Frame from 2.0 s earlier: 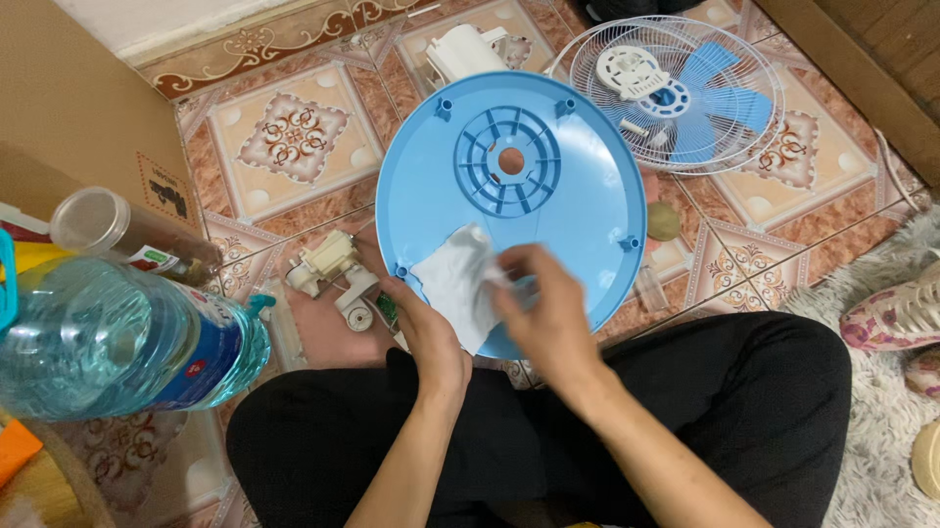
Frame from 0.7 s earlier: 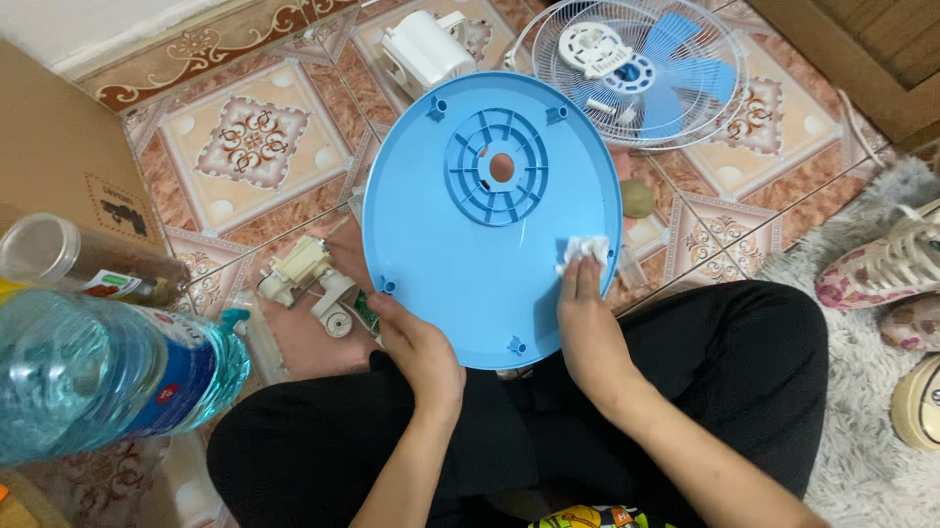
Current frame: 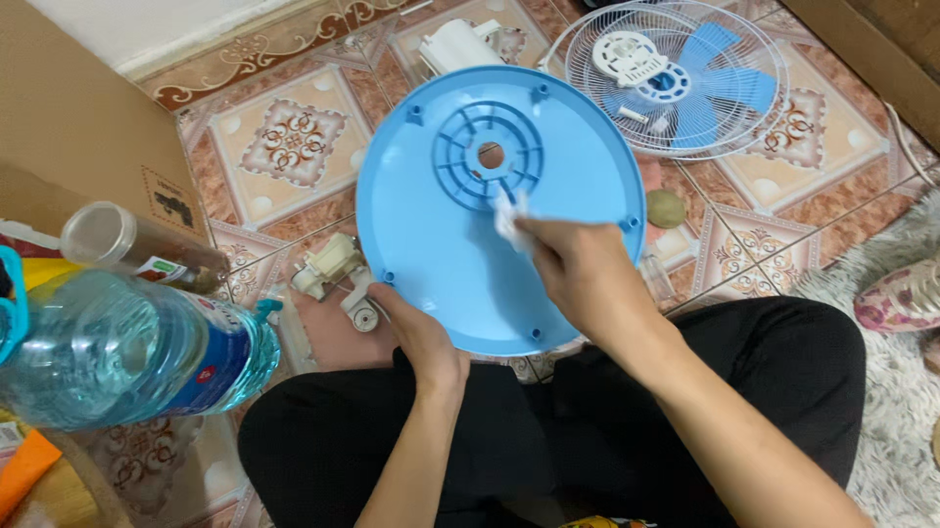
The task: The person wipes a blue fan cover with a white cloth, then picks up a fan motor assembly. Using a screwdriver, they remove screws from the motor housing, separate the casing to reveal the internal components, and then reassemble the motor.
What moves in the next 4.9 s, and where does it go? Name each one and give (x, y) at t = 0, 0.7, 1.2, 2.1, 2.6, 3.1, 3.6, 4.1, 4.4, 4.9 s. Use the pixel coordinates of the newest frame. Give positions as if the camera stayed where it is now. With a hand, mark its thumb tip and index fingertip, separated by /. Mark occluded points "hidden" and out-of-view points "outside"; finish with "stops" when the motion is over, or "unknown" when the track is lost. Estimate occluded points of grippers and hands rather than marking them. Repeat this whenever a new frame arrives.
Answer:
round blue fan base cover: (499, 210) (542, 238) (603, 250) (606, 301) (614, 286) (592, 279) (599, 272) (581, 270) (573, 266) (554, 257)
white wiping cloth: (511, 219) (474, 308) (574, 271) (788, 296) (808, 231) (800, 225) (696, 127) (594, 164) (526, 189) (500, 305)
left hand: (378, 278)/(377, 263) (407, 290)/(410, 278) (470, 249)/(454, 241) (466, 291)/(488, 294) (431, 214)/(465, 208) (440, 269)/(490, 247) (457, 269)/(502, 250) (488, 264)/(495, 328) (453, 264)/(496, 296) (475, 268)/(488, 270)
right hand: (533, 248)/(505, 231) (527, 386)/(459, 341) (623, 320)/(566, 299) (814, 339)/(804, 291) (774, 224)/(786, 231) (854, 243)/(847, 197) (709, 162)/(710, 127) (555, 173)/(548, 143) (489, 292)/(475, 226) (492, 395)/(475, 338)

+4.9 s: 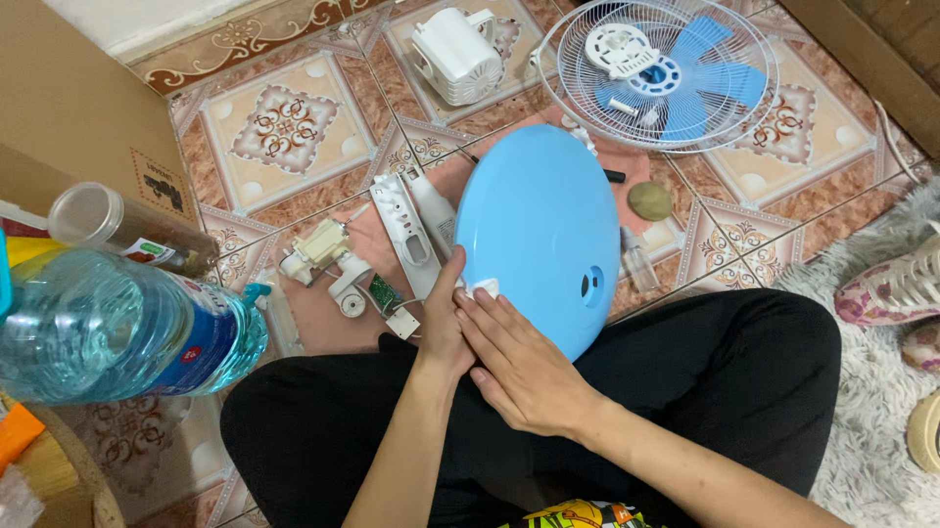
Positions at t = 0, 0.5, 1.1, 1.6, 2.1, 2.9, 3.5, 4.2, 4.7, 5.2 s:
round blue fan base cover: (538, 245) (541, 250) (496, 219) (518, 220) (542, 234) (565, 275) (570, 269) (569, 272) (568, 271) (574, 283)
white wiping cloth: (483, 290) (541, 315) (614, 196) (610, 141) (607, 84) (545, 361) (584, 168) (676, 356) (648, 101) (698, 230)
left hand: (460, 255)/(473, 256) (421, 277)/(452, 257) (372, 268)/(404, 260) (387, 260)/(434, 240) (402, 262)/(451, 244) (439, 269)/(474, 258) (443, 260)/(468, 248) (445, 268)/(468, 253) (445, 260)/(452, 247) (454, 276)/(468, 255)
right hand: (473, 378)/(457, 322) (509, 405)/(515, 342) (611, 288)/(610, 216) (638, 138)/(616, 114) (530, 137)/(558, 89) (569, 434)/(531, 400) (580, 241)/(560, 179) (676, 472)/(647, 369) (614, 201)/(611, 133) (606, 303)/(663, 240)

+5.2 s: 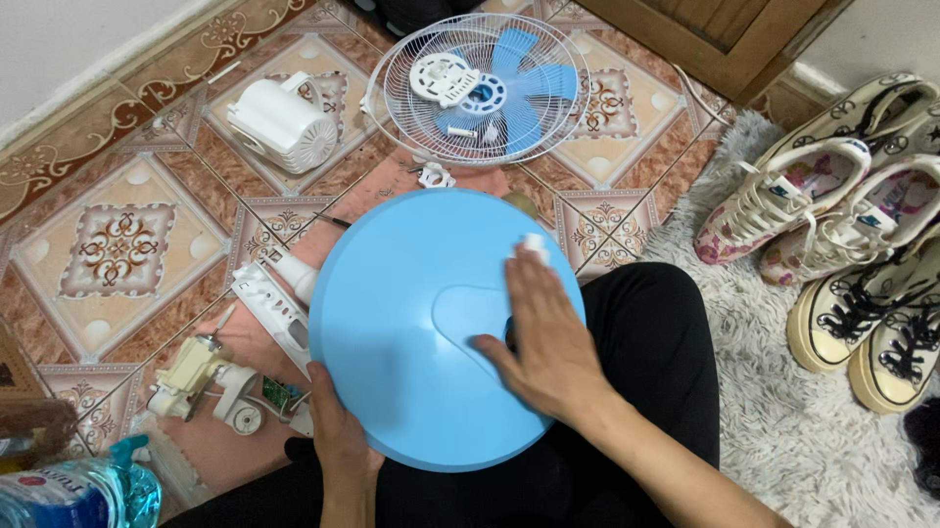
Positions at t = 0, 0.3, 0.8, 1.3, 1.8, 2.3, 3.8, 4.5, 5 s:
round blue fan base cover: (446, 329) (440, 331) (328, 297) (133, 272) (103, 254) (123, 241) (132, 245) stops
white wiping cloth: (532, 248) (580, 345) (584, 319) (492, 261) (474, 278) (461, 295) (450, 297) (452, 276) (452, 276)
left hand: (312, 374)/(333, 337) (312, 373)/(343, 354) (198, 405)/(228, 346) (27, 440)/(60, 361) (59, 303)/(31, 275) (151, 231)/(205, 220) (435, 379)/(438, 363) (195, 379)/(193, 383) (182, 387)/(163, 396)
right hand: (473, 345)/(507, 266) (550, 373)/(585, 313) (629, 309)/(590, 278) (473, 255)/(470, 226) (460, 276)/(451, 266) (444, 294)/(435, 285) (436, 300)/(440, 292) (383, 406)/(361, 333) (357, 389)/(322, 366)

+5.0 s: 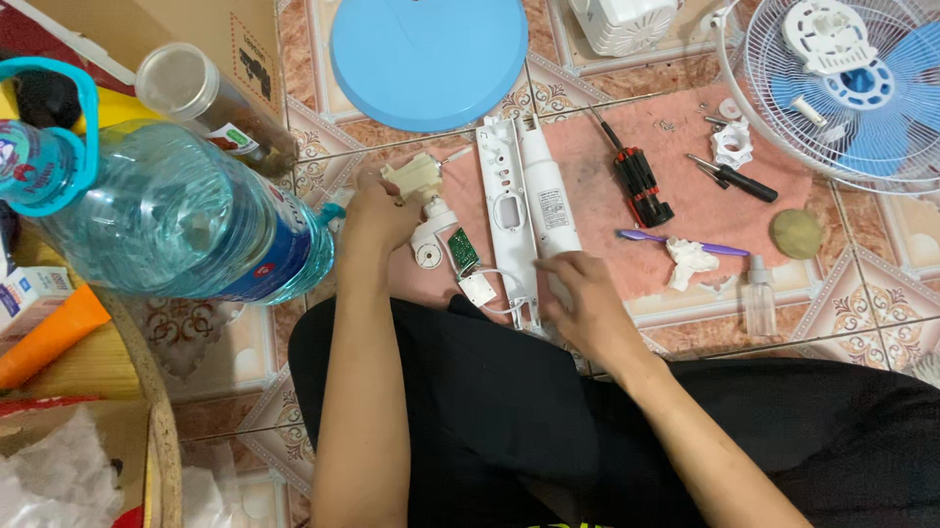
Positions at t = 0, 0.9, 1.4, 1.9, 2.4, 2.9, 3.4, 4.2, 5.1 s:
cream fan motor assembly: (413, 182) (409, 183) (409, 183) (410, 190) (390, 141) (335, 106) (313, 109) (571, 265) (632, 311)
long white control panel casing: (510, 224) (510, 224) (510, 224) (510, 224) (510, 224) (474, 194) (448, 188) (497, 147) (508, 207)
small green circuit board: (463, 251) (463, 251) (463, 251) (463, 251) (463, 251) (477, 194) (441, 183) hidden (479, 197)
left hand: (418, 205)/(394, 201) (449, 202)/(363, 212) (438, 168)/(378, 209) (429, 179)/(393, 210) (391, 132)/(372, 153) (261, 123)/(304, 79) (220, 136)/(278, 66) (558, 333)/(573, 225) (614, 375)/(652, 281)
right hand: (552, 309)/(534, 267) (552, 278)/(553, 264) (592, 343)/(588, 329) (604, 337)/(603, 326) (561, 294)/(563, 271) (490, 228)/(501, 230) (468, 211)/(470, 213) (614, 345)/(603, 328) (648, 317)/(635, 307)

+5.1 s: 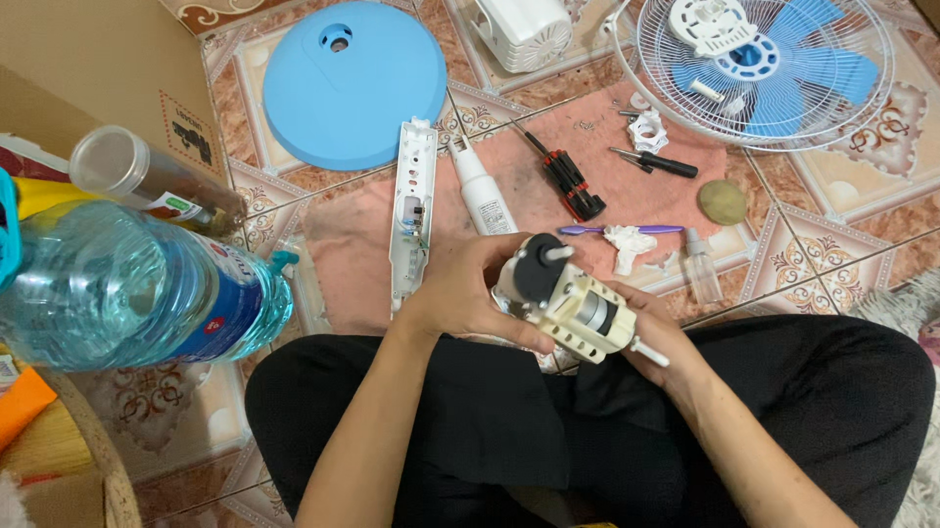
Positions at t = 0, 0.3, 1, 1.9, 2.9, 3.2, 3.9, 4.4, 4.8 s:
white wiping cloth: (629, 246) (629, 246) (623, 241) (631, 197) stops
cream fan motor assembly: (570, 301) (566, 293) (475, 234) (555, 265) (513, 355) (527, 336) (540, 306) (539, 302) (548, 291)
black-handled screwdriver: (660, 163) (660, 163) (660, 163) (668, 169) (757, 255) (747, 260) (704, 285) (673, 277) (651, 285)
left hand: (547, 362)/(567, 267) (554, 349)/(569, 240) (438, 229)/(489, 183) (551, 247)/(574, 224) (459, 364)/(556, 305) (501, 306)/(562, 281) (557, 315)/(567, 259) (554, 316)/(562, 252) (557, 332)/(566, 255)
right hand: (594, 304)/(583, 298) (636, 275)/(619, 274) (628, 268)/(624, 243) (684, 173)/(685, 174) (795, 229)/(768, 280) (776, 229)/(758, 283) (711, 286)/(725, 275) (685, 267)/(692, 271) (661, 282)/(673, 281)

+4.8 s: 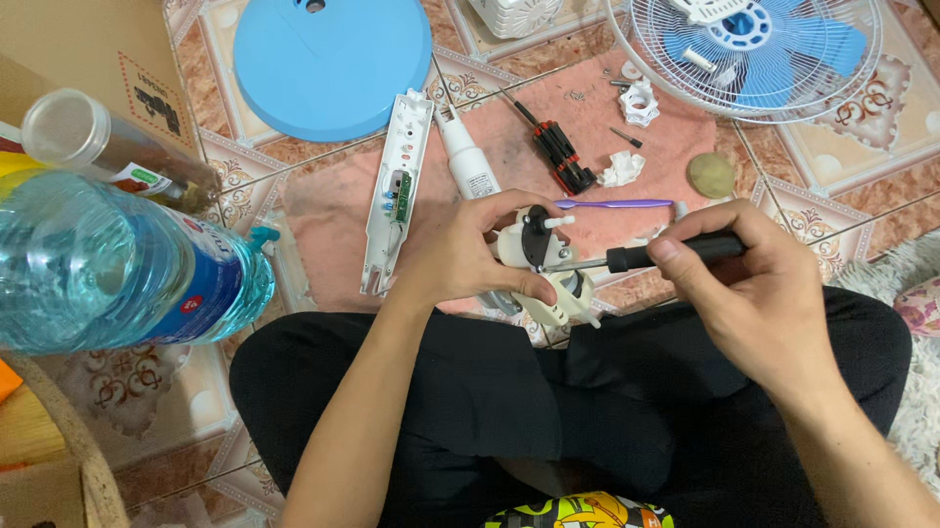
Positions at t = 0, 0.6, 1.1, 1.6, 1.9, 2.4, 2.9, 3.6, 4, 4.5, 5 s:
cream fan motor assembly: (543, 264) (534, 251) (535, 245) (532, 242) (533, 246) (539, 243) (540, 248) (560, 257) (577, 265) (587, 275) (587, 275)
black-handled screwdriver: (646, 257) (641, 259) (634, 262) (630, 259) (632, 263) (635, 265) (632, 279) (652, 284) (676, 304) (684, 315) (677, 310)
left hand: (554, 305)/(562, 227) (562, 289)/(552, 216) (559, 293)/(551, 213) (561, 286)/(552, 219) (566, 294)/(551, 223) (572, 285)/(553, 217) (572, 299)/(562, 217) (583, 312)/(586, 230) (573, 308)/(594, 238) (584, 320)/(599, 242) (600, 326)/(593, 248)
right hand: (658, 253)/(671, 252) (652, 259)/(667, 255) (644, 257)/(646, 270) (639, 288)/(634, 260) (635, 283)/(641, 274) (641, 262)/(653, 293) (640, 306)/(641, 286) (650, 307)/(634, 259) (677, 307)/(678, 353) (683, 328)/(647, 314) (711, 333)/(654, 303)

